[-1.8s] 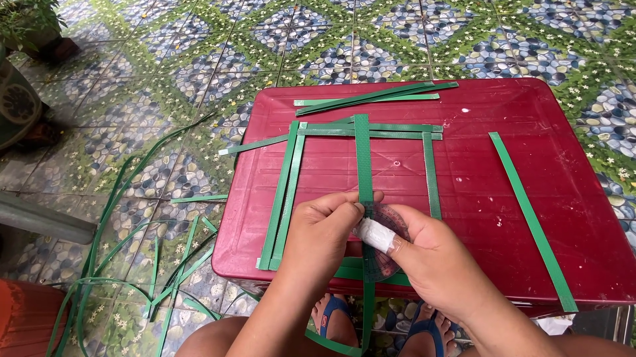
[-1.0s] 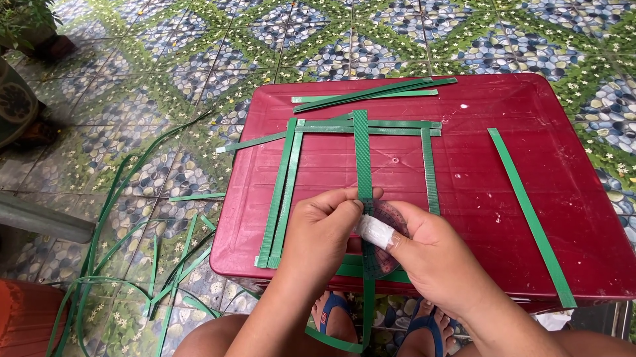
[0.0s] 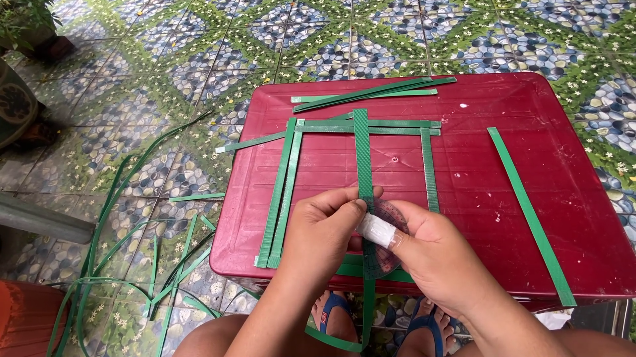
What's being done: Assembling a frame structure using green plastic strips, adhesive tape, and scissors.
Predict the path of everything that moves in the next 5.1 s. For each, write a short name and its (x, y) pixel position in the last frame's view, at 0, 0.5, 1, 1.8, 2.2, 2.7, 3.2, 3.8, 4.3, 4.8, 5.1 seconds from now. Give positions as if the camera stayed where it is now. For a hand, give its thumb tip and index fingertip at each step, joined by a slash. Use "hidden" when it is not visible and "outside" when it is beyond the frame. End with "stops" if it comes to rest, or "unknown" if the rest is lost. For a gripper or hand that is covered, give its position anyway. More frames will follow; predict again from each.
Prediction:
green plastic strip: (365, 178) (361, 181) (424, 147) (420, 148) (417, 148) (347, 154) (352, 153) stops
long green plastic strap: (343, 344) (341, 345) (353, 332) (360, 338) (358, 335) (329, 321) (334, 319) stops
clear plastic protractor: (386, 234) (383, 227) (434, 186) (429, 188) (433, 183) (380, 226) stops
left hand: (362, 203)/(381, 188) (356, 200)/(376, 188) (380, 231)/(401, 228) (392, 236)/(394, 251) (386, 232)/(397, 245) (344, 202)/(356, 205) (348, 200)/(357, 197) stops
right hand: (370, 230)/(355, 219) (364, 241)/(356, 241) (412, 195)/(408, 180) (410, 196)/(406, 191) (406, 189)/(409, 189) (371, 241)/(356, 221) (370, 241)/(356, 228) (374, 240)/(361, 232) stops

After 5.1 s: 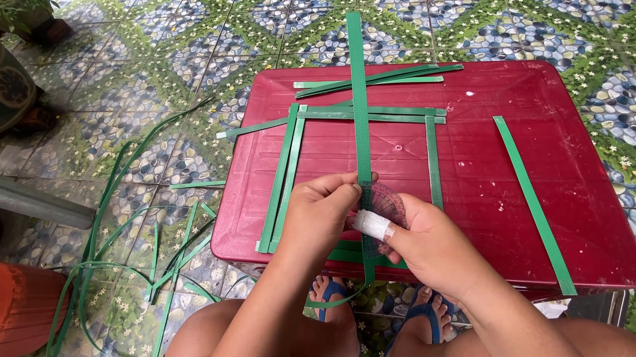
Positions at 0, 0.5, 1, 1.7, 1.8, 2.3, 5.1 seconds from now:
green plastic strip: (363, 138) (363, 136) (406, 123) (381, 158) (343, 130) (272, 220) (221, 170)
long green plastic strap: (338, 302) (337, 302) (352, 282) (263, 312) (243, 318) (164, 344) hidden
clear plastic protractor: (384, 213) (384, 212) (409, 189) (425, 173) (470, 162) (476, 187) (475, 178)
left hand: (357, 187)/(367, 183) (357, 187)/(367, 182) (374, 217)/(384, 216) (348, 240)/(365, 239) (271, 246)/(294, 240) (159, 307)/(182, 304) (408, 350)/(412, 329)
right hand: (375, 225)/(366, 223) (374, 225)/(362, 218) (392, 197)/(388, 190) (430, 180)/(421, 168) (482, 167)/(485, 142) (504, 182)/(508, 162) (580, 334)/(590, 336)

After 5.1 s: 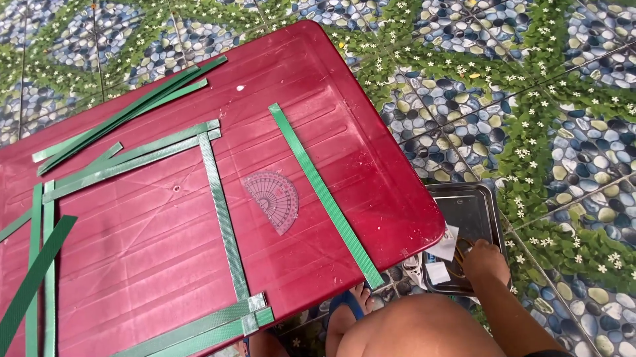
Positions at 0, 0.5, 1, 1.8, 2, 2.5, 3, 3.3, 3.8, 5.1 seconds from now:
green plastic strip: (35, 278) (61, 257) outside outside outside outside outside outside outside outside
yellow-handled scissors: (461, 256) (534, 234) (474, 237) outside (147, 244) (121, 326) (114, 337) (101, 348) outside outside
left hand: (353, 340)/(351, 315) (332, 265)/(337, 254) outside outside outside outside outside outside outside outside
right hand: (474, 253)/(484, 249) (555, 248)/(558, 254) unknown

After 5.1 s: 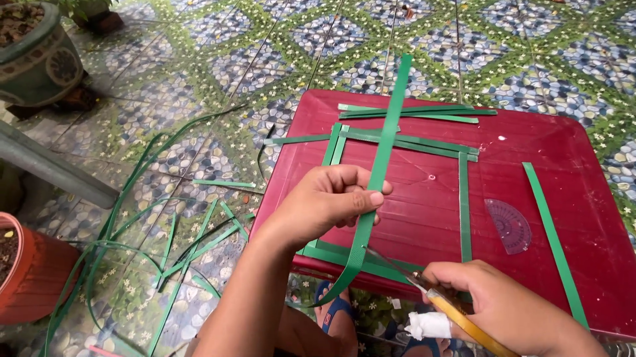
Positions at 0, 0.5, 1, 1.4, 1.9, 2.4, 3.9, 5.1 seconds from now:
green plastic strip: (383, 159) (400, 188) (402, 203) (438, 196) (386, 202) (417, 225) (433, 228) (427, 232)
long green plastic strap: (330, 296) (321, 298) (322, 292) (391, 229) (346, 281) (352, 280) (360, 284) (359, 284)
yellow-handled scissors: (429, 293) (394, 310) (398, 289) (413, 262) (379, 310) stops
left hand: (380, 198)/(388, 191) (400, 213)/(427, 185) (361, 182)/(393, 197) (402, 239)/(371, 264) (350, 291)/(365, 295) (353, 283)/(357, 303) (359, 285)/(355, 312) (358, 285)/(354, 316)
right hand: (429, 315)/(423, 307) (380, 347)/(382, 334) (425, 350)/(384, 310) (415, 302)/(395, 263) (377, 339)/(356, 328) (382, 353)/(359, 335) (388, 341)/(370, 331) (388, 346)/(377, 339)

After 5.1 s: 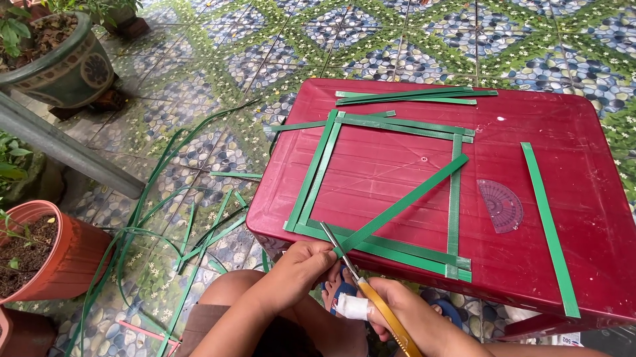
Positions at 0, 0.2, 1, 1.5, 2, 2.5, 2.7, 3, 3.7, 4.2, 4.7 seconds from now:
left hand: (337, 253)/(331, 280) (339, 253)/(335, 283) (337, 256)/(334, 284) (340, 256)/(337, 287) (337, 257)/(333, 286) (334, 255)/(327, 282) (331, 255)/(328, 282) (338, 262)/(339, 289) (338, 261)/(338, 290) (341, 268)/(341, 295) (335, 266)/(334, 292)
right hand: (367, 312)/(358, 306) (367, 312)/(356, 305) (351, 307)/(362, 314) (354, 312)/(358, 316) (356, 317)/(361, 325) (360, 313)/(375, 329) (363, 313)/(377, 329) (362, 313)/(378, 321) (375, 321)/(383, 319) (349, 311)/(371, 320) (354, 313)/(364, 313)

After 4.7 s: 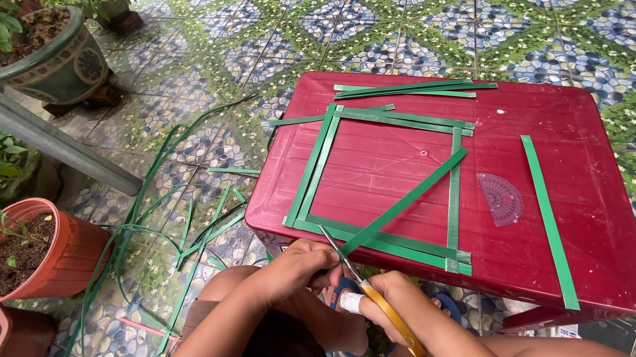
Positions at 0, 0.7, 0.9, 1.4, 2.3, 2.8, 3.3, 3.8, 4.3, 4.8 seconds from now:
green plastic strip: (404, 202) (406, 205) (406, 206) (401, 203) (404, 203) (408, 202) (415, 167) stops
yellow-handled scissors: (362, 283) (361, 281) (361, 283) (360, 284) (362, 283) (362, 281) (365, 273) (377, 271) (377, 263) (505, 153)
left hand: (336, 260)/(336, 286) (337, 260)/(336, 286) (336, 258)/(335, 283) (331, 259)/(332, 283) (336, 257)/(335, 281) (335, 260)/(334, 283) (336, 256)/(334, 282) (201, 222)/(216, 237) (143, 284)/(133, 272) (397, 205)/(374, 178)
right hand: (355, 307)/(366, 307) (356, 305)/(363, 299) (351, 304)/(361, 305) (359, 304)/(367, 304) (352, 305)/(367, 313) (348, 306)/(371, 312) (354, 297)/(367, 311) (361, 290)/(373, 303) (363, 287)/(372, 295) (494, 190)/(519, 205)

